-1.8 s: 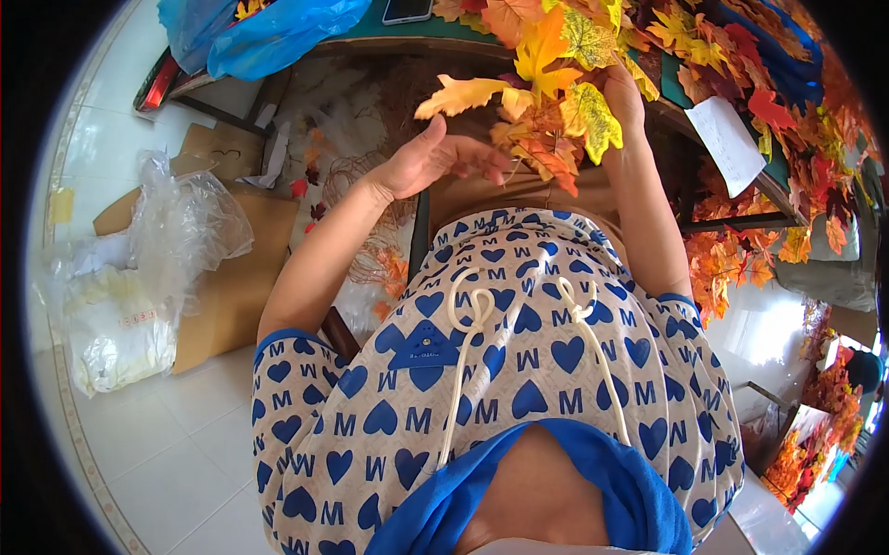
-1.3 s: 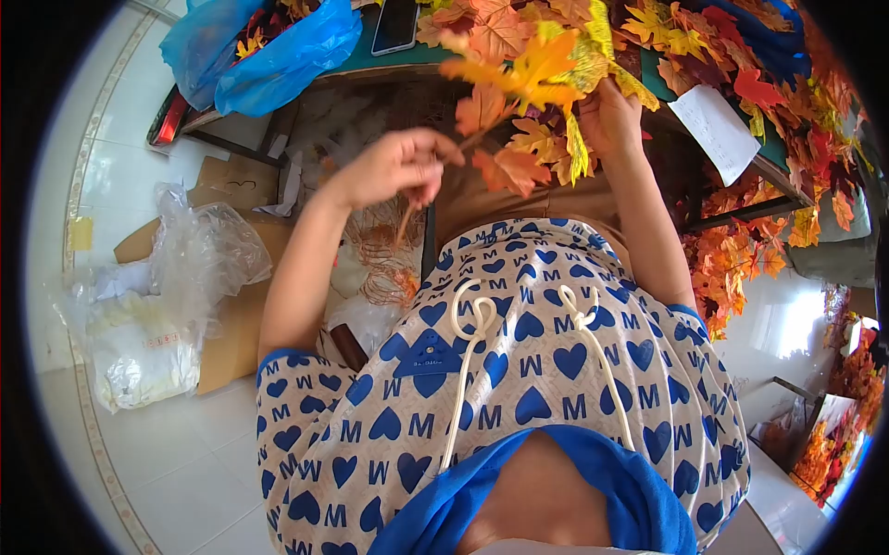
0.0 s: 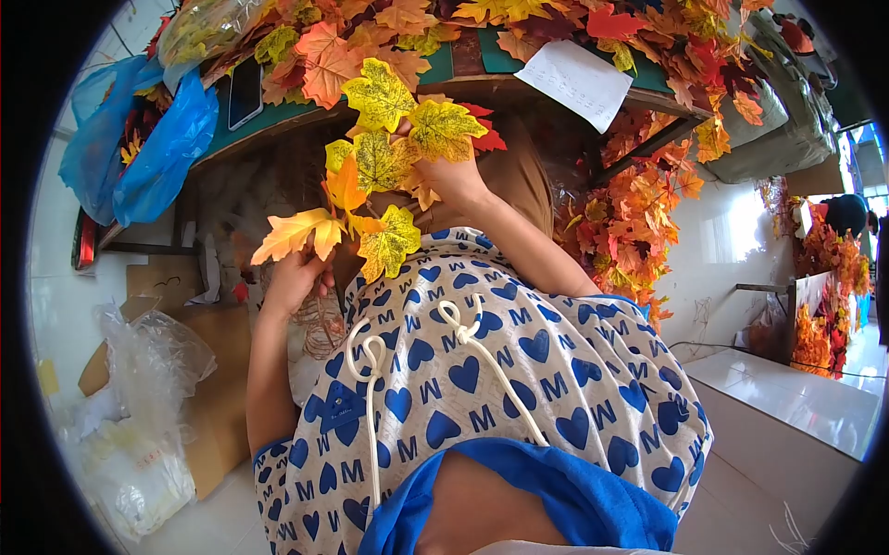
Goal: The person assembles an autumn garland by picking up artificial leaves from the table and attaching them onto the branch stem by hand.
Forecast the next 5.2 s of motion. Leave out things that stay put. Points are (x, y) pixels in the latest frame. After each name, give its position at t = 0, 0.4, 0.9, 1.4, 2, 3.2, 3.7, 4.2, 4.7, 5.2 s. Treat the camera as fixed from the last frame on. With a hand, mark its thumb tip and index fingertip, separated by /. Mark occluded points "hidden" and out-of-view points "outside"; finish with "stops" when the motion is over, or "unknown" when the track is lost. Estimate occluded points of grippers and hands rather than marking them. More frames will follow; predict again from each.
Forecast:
autumn leaf garland branch: (378, 173) (376, 176) (374, 176) (369, 183) (348, 216) (319, 228) (329, 206) (325, 210) (335, 212) (337, 213)
yellow-green speckled leaf sprig: (444, 129) (440, 131) (439, 134) (436, 137) (363, 254) hidden hidden hidden hidden hidden
left hand: (330, 251)/(329, 242) (325, 251)/(325, 241) (318, 247)/(323, 241) (316, 247)/(320, 232) (332, 263)/(329, 225) (269, 282)/(278, 267) (278, 255)/(293, 234) (279, 249)/(291, 235) stops
right hand: (404, 148)/(399, 133) (404, 153)/(400, 138) (401, 152)/(397, 139) (400, 155)/(395, 143) (359, 249)/(332, 231) (359, 188)/(356, 169) (397, 157)/(394, 130) (403, 157)/(401, 129) (415, 142)/(402, 141) (413, 147)/(403, 150)

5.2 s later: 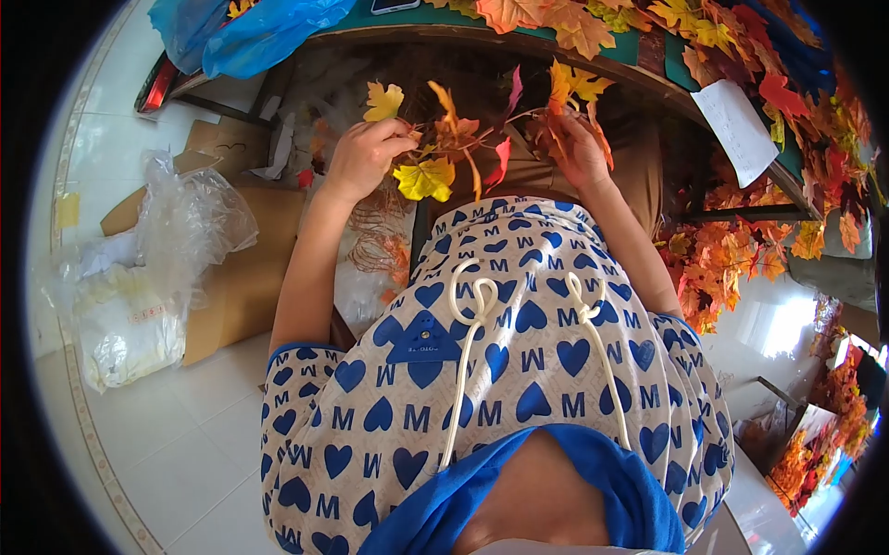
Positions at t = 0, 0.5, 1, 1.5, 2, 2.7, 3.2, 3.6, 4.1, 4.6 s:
autumn leaf garland branch: (469, 139) (489, 130) (485, 126) (521, 132) (518, 137) (500, 131) (469, 137) (471, 145) (482, 138) (486, 133)
yellow-green speckled leaf sprig: hidden (462, 136) (490, 105) (527, 99) (550, 104) (485, 127) (430, 127) (456, 174) (463, 167) (483, 154)
left hand: (398, 148)/(409, 144) (415, 150)/(424, 132) (429, 138)/(437, 113) (466, 164)/(477, 121) (447, 178)/(471, 164) (472, 163)/(471, 150) (408, 155)/(409, 153) (424, 166)/(425, 164) (434, 168)/(435, 165) (443, 162)/(440, 158)
right hand: (569, 109)/(557, 108) (580, 108)/(564, 102) (465, 149)/(473, 142) (496, 124)/(491, 130) (516, 119)/(510, 126) (478, 160)/(482, 143) (526, 127)/(521, 118) (502, 152)/(495, 121) (514, 139)/(502, 124) (529, 124)/(528, 106)

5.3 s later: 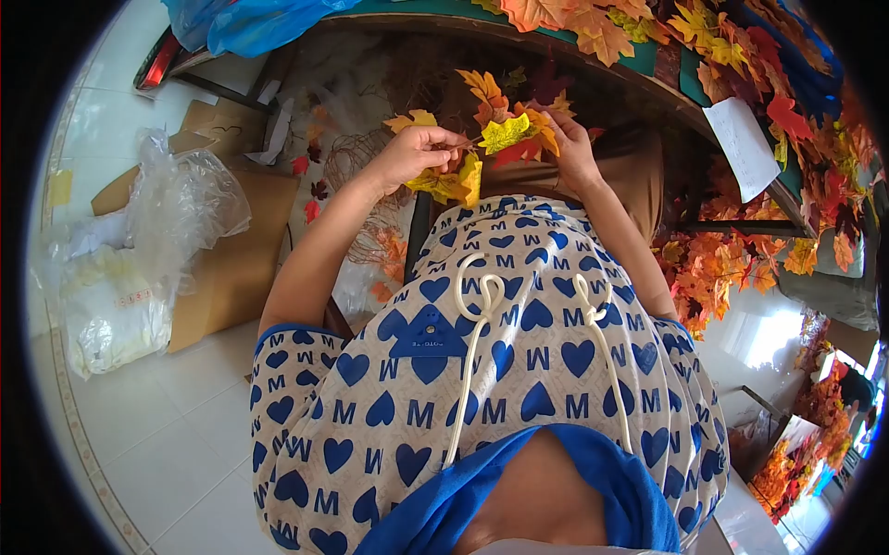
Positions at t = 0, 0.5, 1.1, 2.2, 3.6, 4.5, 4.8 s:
yellow-green speckled leaf sprig: (504, 133) (505, 126) (509, 132) (471, 184) (583, 104) outside outside
left hand: (452, 157)/(467, 145) (454, 154)/(469, 143) (456, 160)/(471, 148) (448, 151)/(462, 145) (458, 159)/(457, 163) stops
right hand: (545, 115)/(532, 110) (555, 123)/(559, 100) (527, 153)/(515, 118) (492, 196)/(474, 156) (610, 58)/(607, 52) outside outside

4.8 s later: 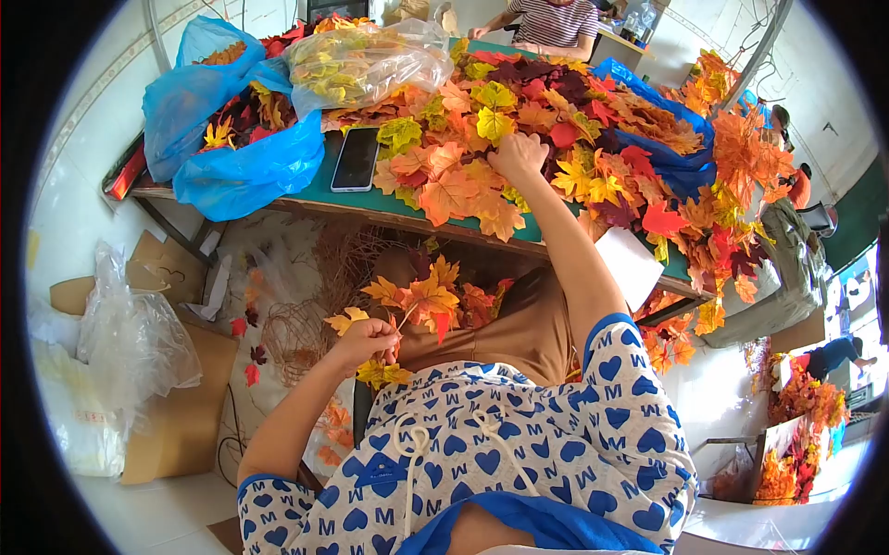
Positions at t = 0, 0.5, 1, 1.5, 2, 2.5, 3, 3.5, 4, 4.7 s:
autumn leaf garland branch: (414, 305) (408, 305) (409, 304) (397, 301) (409, 307) (409, 308) (409, 308) (416, 309) (423, 299) (429, 290)
peach-orange maple leaf sprig: hidden (528, 99) (556, 104) (491, 261) (389, 297) (394, 292) (386, 297) (428, 275) (442, 269) (462, 271)
left hand: (397, 336)/(397, 340) (394, 333)/(396, 337) (393, 335)/(401, 332) (394, 320)/(399, 321) (401, 322)/(407, 323) (404, 323)/(409, 322) (405, 325)/(407, 315) (370, 299)/(374, 287) (389, 340)/(393, 303) (390, 332)/(387, 327)
right hand: (496, 159)/(510, 152) (538, 112)/(546, 114) (577, 100)/(577, 96) (458, 266)/(455, 264) (421, 309)/(417, 309) (421, 311)/(417, 309) (414, 316)/(413, 312) (429, 299)/(420, 298) (446, 294)/(433, 290) (456, 290)/(443, 283)

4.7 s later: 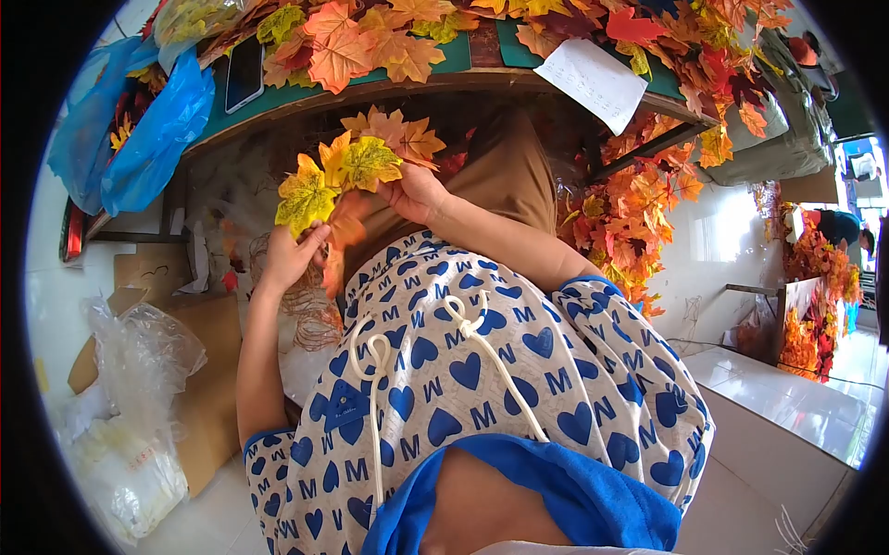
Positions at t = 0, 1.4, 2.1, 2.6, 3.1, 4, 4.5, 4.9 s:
autumn leaf garland branch: (354, 166) (350, 192) (344, 196) (349, 183) (346, 188) (356, 187) (359, 185) (361, 171)
peach-orange maple leaf sprig: (386, 132) (391, 125) (385, 124) (389, 123) (392, 123) (398, 126) (395, 126) (409, 122)
left hand: (324, 229)/(322, 224) (331, 239)/(328, 226) (321, 228)/(330, 228) (319, 230)/(333, 226) (307, 217)/(318, 203) (326, 231)/(335, 224) (318, 234)/(327, 230) (273, 214)/(319, 204)
right hand: (387, 155)/(370, 152) (389, 147)/(380, 151) (387, 147)/(378, 149) (387, 146)/(382, 152) (386, 144)/(375, 148) (388, 141)/(379, 146) (385, 144)/(374, 147) (404, 135)/(391, 151)

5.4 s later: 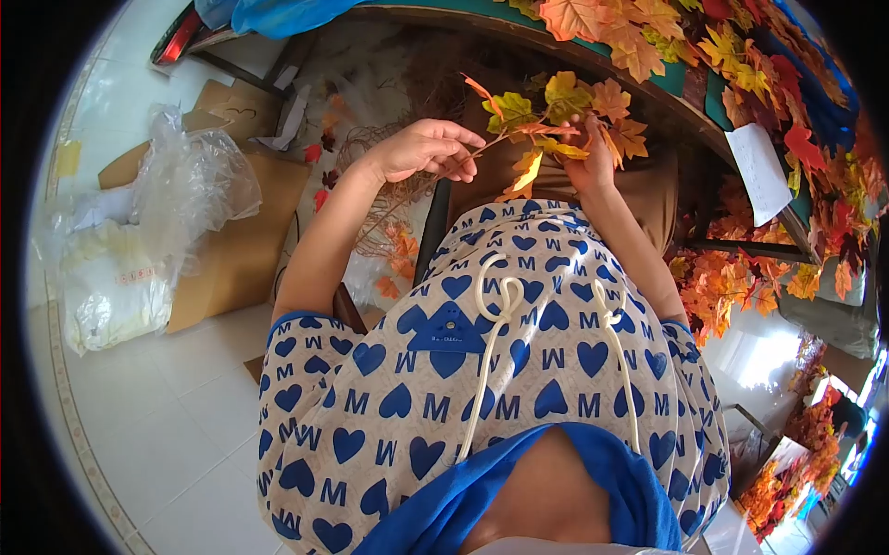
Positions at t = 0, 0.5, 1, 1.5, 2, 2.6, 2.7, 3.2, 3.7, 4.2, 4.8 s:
autumn leaf garland branch: (542, 125) (539, 129) (544, 125) (532, 125) (447, 104) (441, 120) (445, 120) (472, 118) (480, 121) (465, 139) (486, 154)
peach-orange maple leaf sprig: (608, 104) (607, 108) (610, 107) (591, 102) (454, 101) (437, 119) (439, 119) (466, 117) (460, 133) (429, 160) (433, 200)
left hand: (462, 144)/(480, 144) (444, 132)/(461, 137) (465, 150)/(470, 160) (478, 152)/(483, 152) (340, 113)/(335, 114) (335, 142)/(323, 144) (340, 147)/(332, 149) (347, 149)/(347, 151) (350, 147)/(346, 140) (361, 138)/(355, 123) (449, 137)/(458, 120)
right hand: (593, 117)/(585, 116) (595, 118)/(584, 119) (595, 117)/(586, 116) (572, 113)/(564, 108) (536, 170)/(525, 172) (550, 124)/(551, 134) (554, 120)/(550, 128) (610, 105)/(600, 99) (601, 106)/(599, 96) (565, 99)/(545, 90) (530, 119)/(512, 110)

